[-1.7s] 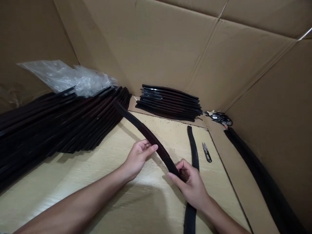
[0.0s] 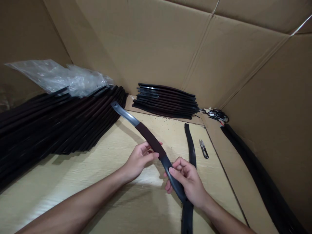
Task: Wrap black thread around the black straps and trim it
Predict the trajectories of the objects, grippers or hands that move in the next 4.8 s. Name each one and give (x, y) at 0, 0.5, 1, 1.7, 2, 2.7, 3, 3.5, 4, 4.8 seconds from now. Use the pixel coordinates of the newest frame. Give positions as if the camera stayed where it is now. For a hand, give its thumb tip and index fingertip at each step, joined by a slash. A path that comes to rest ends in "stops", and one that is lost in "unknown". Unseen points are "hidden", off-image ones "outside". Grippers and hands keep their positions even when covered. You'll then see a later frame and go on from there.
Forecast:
left hand: (161, 154)/(161, 144) (160, 153)/(161, 144) (159, 153)/(161, 144) (162, 153)/(160, 145) (161, 153)/(159, 146) (162, 154)/(159, 146) (162, 154)/(159, 147) (161, 151)/(158, 144) (146, 132)/(146, 133) (143, 130)/(146, 132)

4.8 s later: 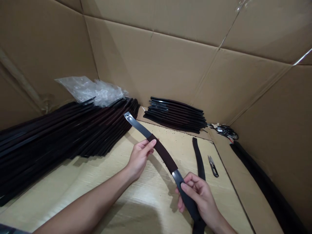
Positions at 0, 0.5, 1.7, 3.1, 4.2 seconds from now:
black strap with thread-wrapped middle: (164, 154) (165, 154) (156, 162) (157, 160) (160, 155)
left hand: (157, 141)/(158, 143) (149, 136)/(155, 133) (132, 130)/(155, 127) stops
right hand: (182, 184)/(185, 188) (184, 186)/(187, 189) (178, 194)/(182, 197) (179, 187)/(185, 190) (182, 184)/(188, 189)

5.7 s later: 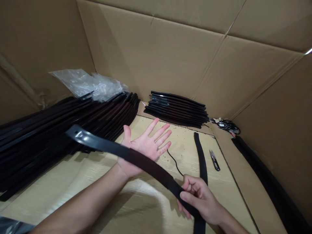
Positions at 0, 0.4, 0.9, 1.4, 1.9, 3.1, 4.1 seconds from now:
black strap with thread-wrapped middle: (152, 168) (177, 136) (162, 155) (170, 143) (170, 145) (180, 141) (194, 135)
left hand: (128, 122)/(157, 118) (128, 122)/(158, 119) (132, 123)/(157, 118) (127, 123)/(156, 119) (132, 126)/(161, 123) (140, 127)/(164, 129) (142, 135)/(187, 153)
right hand: (180, 191)/(186, 193) (194, 168)/(200, 175) (183, 181)/(190, 186) (187, 172)/(194, 178) (185, 177)/(190, 176) (189, 167)/(192, 162) (195, 161)/(199, 157)

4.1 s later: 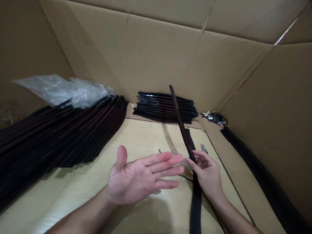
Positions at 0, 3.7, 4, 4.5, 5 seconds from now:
left hand: (124, 141)/(171, 154) (198, 165)/(199, 172) (224, 158)/(224, 178) (230, 165)/(223, 186) (233, 178)/(205, 172)

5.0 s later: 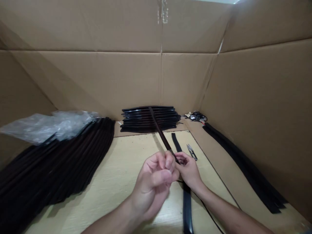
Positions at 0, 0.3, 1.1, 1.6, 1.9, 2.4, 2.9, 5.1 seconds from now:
black strap with thread-wrapped middle: (165, 141) (164, 143) (112, 134) (50, 162) (46, 166) hidden hidden hidden
loose black thread: (180, 181) (180, 181) (180, 181) (180, 181) (180, 181) (174, 184) (180, 180) (177, 183)
left hand: (173, 172)/(163, 173) (159, 144)/(159, 151) (115, 146)/(116, 138) (66, 157)/(66, 151) (72, 152)/(73, 147) (153, 177)/(157, 167) (154, 171)/(154, 172) outside
right hand: (169, 160)/(172, 157) (169, 160)/(169, 161) (165, 177)/(161, 173) (165, 178)/(161, 174) (165, 177)/(161, 174) (177, 157)/(176, 156) (178, 165)/(179, 153) unknown

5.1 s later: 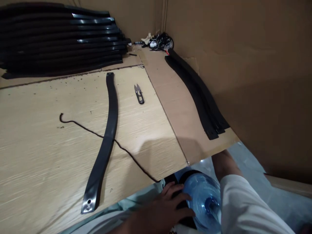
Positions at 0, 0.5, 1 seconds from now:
left hand: (180, 225)/(194, 216) (168, 220)/(196, 219) (201, 213)/(206, 201)

